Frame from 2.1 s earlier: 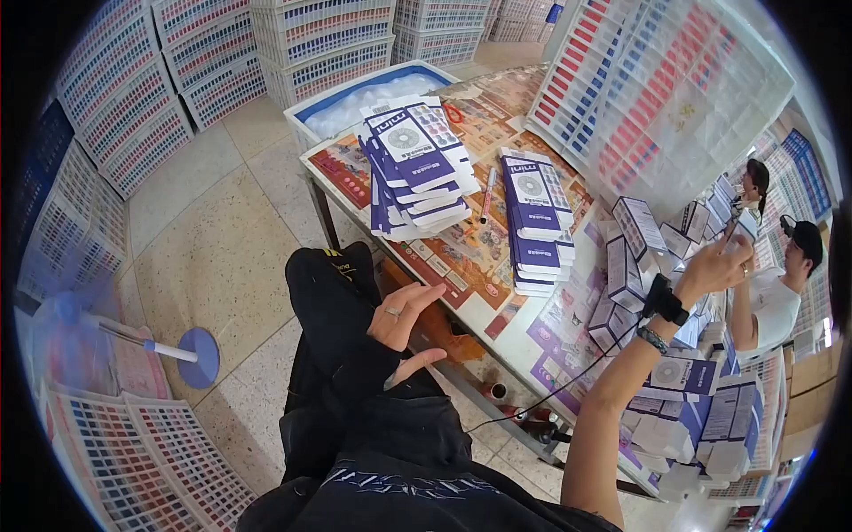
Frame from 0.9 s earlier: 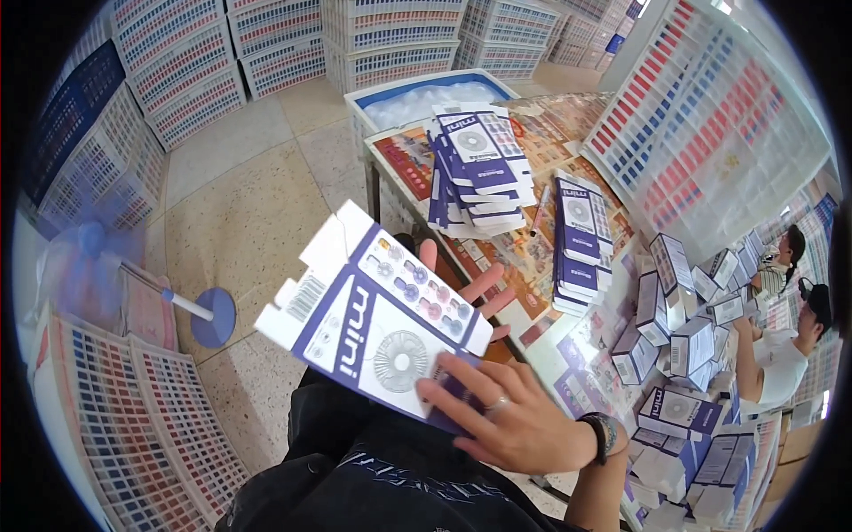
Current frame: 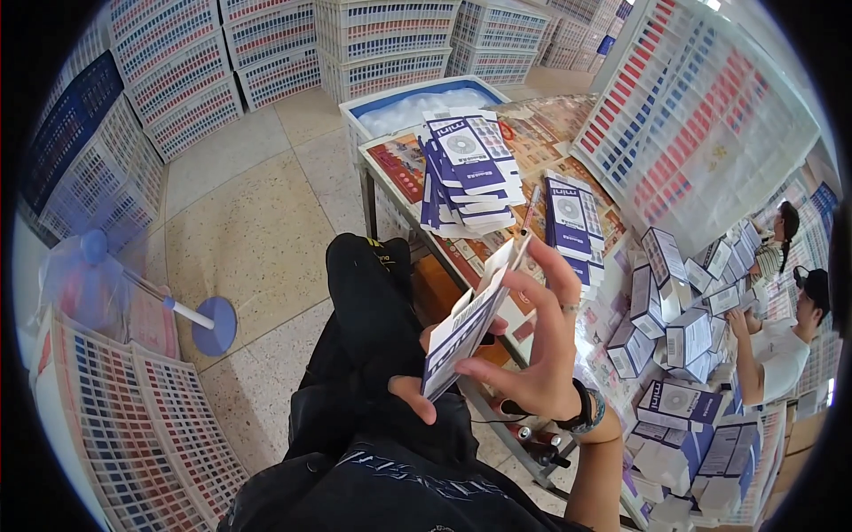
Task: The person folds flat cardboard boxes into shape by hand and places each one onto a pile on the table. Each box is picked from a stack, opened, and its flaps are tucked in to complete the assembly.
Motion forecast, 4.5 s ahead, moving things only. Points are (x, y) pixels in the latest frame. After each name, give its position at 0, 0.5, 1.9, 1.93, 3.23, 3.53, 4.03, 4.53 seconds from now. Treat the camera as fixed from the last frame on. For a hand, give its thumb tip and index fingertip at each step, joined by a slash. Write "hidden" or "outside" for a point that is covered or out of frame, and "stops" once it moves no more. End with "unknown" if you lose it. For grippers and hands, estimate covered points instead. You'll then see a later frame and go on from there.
purple and white mini fan box: (471, 319) (502, 332) (441, 322) (439, 321) (441, 317) (435, 322) (445, 314) (772, 243)
left hand: (438, 401)/(491, 299) (468, 393)/(451, 299) (429, 323)/(413, 308) (434, 326)/(412, 313) (459, 361)/(403, 288) (456, 365)/(395, 283) (468, 356)/(411, 284) (460, 311)/(425, 241)
right hand: (460, 365)/(510, 265) (535, 333)/(515, 329) (465, 344)/(480, 257) (480, 338)/(483, 251) (461, 359)/(449, 312) (455, 362)/(442, 309) (467, 348)/(445, 298) (751, 289)/(777, 298)

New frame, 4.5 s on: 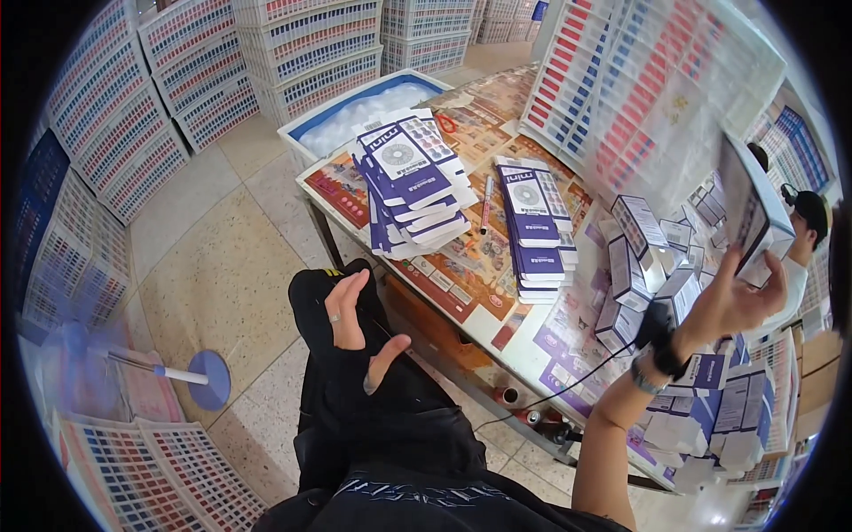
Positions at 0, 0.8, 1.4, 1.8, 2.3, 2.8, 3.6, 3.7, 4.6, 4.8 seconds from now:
purple and white mini fan box: (532, 199) (531, 202) (352, 340) (409, 370) (443, 352) (418, 380) (413, 370) (524, 262) hidden hidden
purple and white mini fan box: (409, 158) (409, 158) (409, 158) (409, 158) (409, 158) (409, 158) (409, 158) (409, 158) (417, 169) (456, 222)
left hand: (419, 338)/(366, 277) (435, 348)/(405, 289) (316, 418)/(395, 279) (413, 441)/(446, 304) (443, 390)/(416, 323) (424, 382)/(407, 365) (412, 402)/(363, 336) (398, 371)/(360, 302) (412, 225)/(412, 210) (422, 279)/(433, 267)
right hand: (731, 246)/(762, 251) (521, 228)/(532, 204) (446, 458)/(396, 404) (425, 396)/(430, 313) (473, 342)/(485, 302) (453, 362)/(438, 324) (474, 374)/(457, 340) (585, 313)/(613, 289) (495, 237)/(491, 203) (494, 222)/(510, 179)

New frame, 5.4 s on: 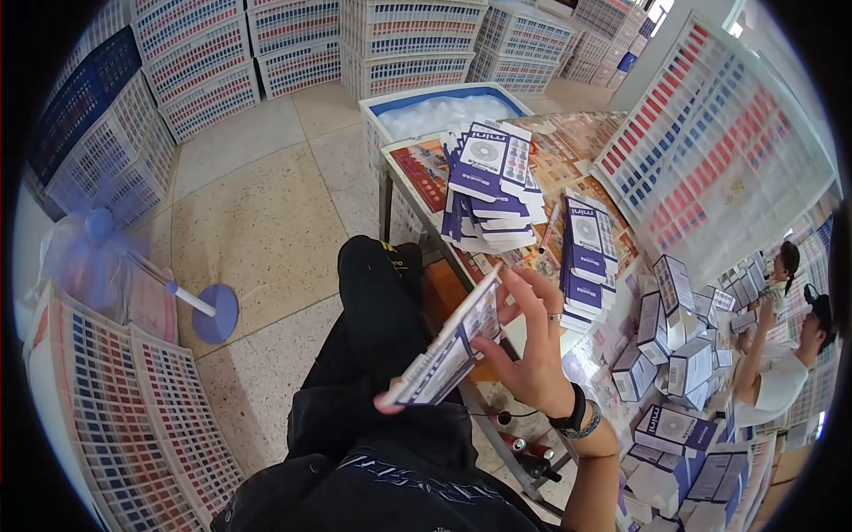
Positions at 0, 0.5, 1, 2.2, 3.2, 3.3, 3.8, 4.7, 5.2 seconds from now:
purple and white mini fan box: (450, 343) (489, 330) (506, 338) (493, 342) hidden hidden hidden hidden hidden
purple and white mini fan box: (490, 160) (490, 160) (490, 160) (490, 160) (523, 239) (523, 248) (456, 344) (491, 332) (487, 353)
left hand: (457, 265)/(468, 247) (473, 402)/(503, 283) (486, 374)/(468, 313) (488, 375)/(463, 320) (473, 300)/(482, 264) (475, 339)/(490, 299) (412, 446)/(466, 336) (483, 389)/(456, 285) (482, 375)/(467, 346)
right hand: (479, 340)/(510, 272) (477, 376)/(506, 298) (523, 336)/(554, 286) (488, 378)/(482, 322) (584, 243)/(589, 211) (569, 244)/(574, 208) (475, 337)/(488, 270) (520, 339)/(544, 312) (527, 338)/(513, 294)

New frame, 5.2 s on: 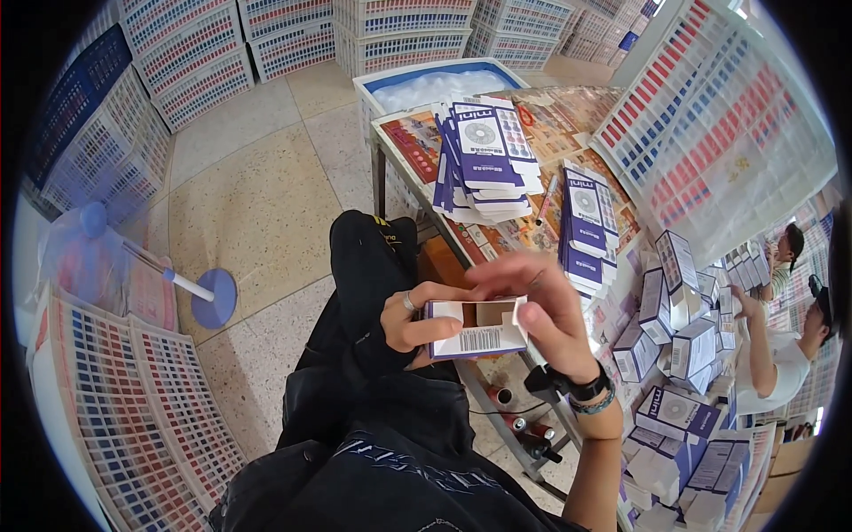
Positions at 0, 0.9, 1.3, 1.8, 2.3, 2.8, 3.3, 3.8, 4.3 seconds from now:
purple and white mini fan box: (475, 329) (690, 230) hidden hidden hidden hidden hidden hidden hidden
purple and white mini fan box: (588, 209) (588, 209) (588, 209) (591, 206) (597, 208) (591, 208) (585, 237) (584, 238) (625, 223)
left hand: (473, 352)/(452, 321) (455, 322)/(428, 227) (485, 333)/(486, 262) (484, 338)/(489, 272) (487, 340)/(494, 280) unknown
right hand: (516, 312)/(501, 264) (708, 300)/(739, 303) (719, 245)/(734, 244) (583, 238)/(592, 213) (586, 233)/(596, 219) (581, 240)/(591, 227) (576, 254)/(599, 243) (560, 267)/(613, 228) (646, 232)/(653, 226)

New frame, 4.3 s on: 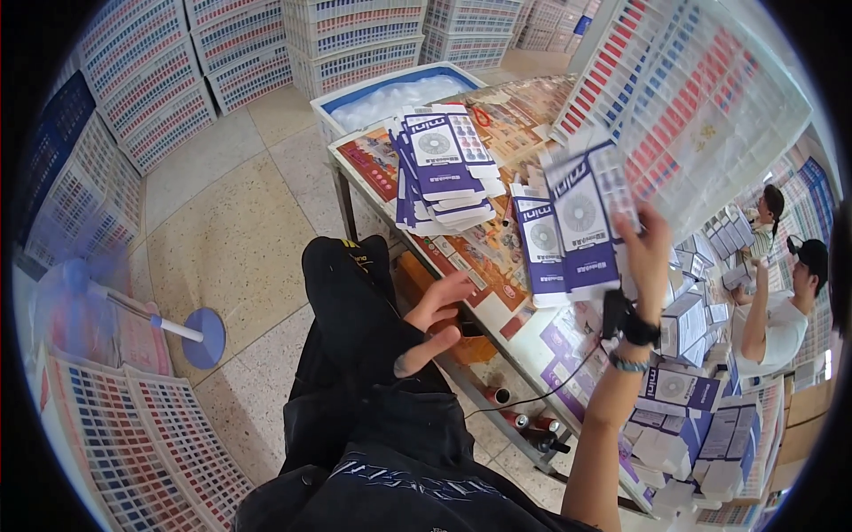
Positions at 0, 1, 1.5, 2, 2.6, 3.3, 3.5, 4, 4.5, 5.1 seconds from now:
purple and white mini fan box: (588, 215) (447, 323) (682, 319) (548, 295) (464, 298) (457, 344) (452, 335) (455, 332) (762, 239) hidden
left hand: (467, 336)/(462, 274) (430, 372)/(474, 281) (538, 215)/(566, 218) (462, 259)/(536, 244) (474, 364)/(444, 262) (462, 359)/(436, 340) (457, 360)/(422, 326) (451, 370)/(411, 321) (457, 327)/(410, 240) (476, 336)/(470, 276)
right hand: (618, 217)/(624, 210) (448, 350)/(475, 258) (758, 301)/(756, 263) (550, 268)/(575, 242) (493, 309)/(497, 263) (491, 325)/(467, 292) (477, 359)/(458, 307) (469, 376)/(446, 320) (759, 293)/(778, 310) (533, 242)/(546, 206)

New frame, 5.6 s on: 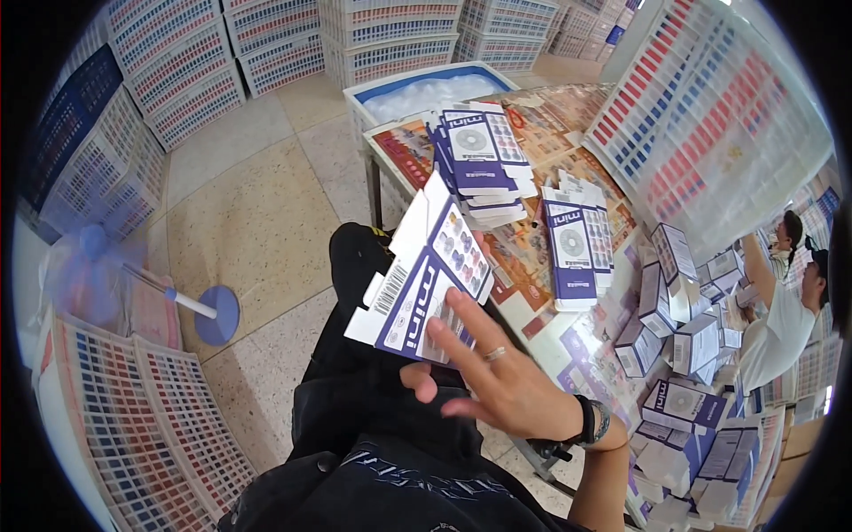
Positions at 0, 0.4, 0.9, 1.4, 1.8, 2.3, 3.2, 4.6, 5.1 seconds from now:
purple and white mini fan box: (426, 279) (468, 312) (484, 322) (488, 329) (472, 328) (476, 337) (793, 280) hidden hidden
purple and white mini fan box: (579, 246) (579, 246) (579, 246) (579, 246) (579, 246) (579, 246) (579, 246) (597, 223) (476, 310)
left hand: (435, 380)/(460, 240) (450, 412)/(482, 263) (465, 384)/(456, 273) (468, 339)/(462, 324) (475, 350)/(443, 320) (475, 368)/(439, 321) (473, 322)/(458, 246) (488, 317)/(494, 275) (432, 407)/(487, 296)
right hand: (451, 396)/(448, 315) (460, 377)/(482, 298) (523, 337)/(529, 319) (522, 314)/(531, 247) (493, 359)/(485, 308) (485, 375)/(476, 326) (769, 284)/(784, 305) (595, 263)/(608, 229) (461, 365)/(507, 262)

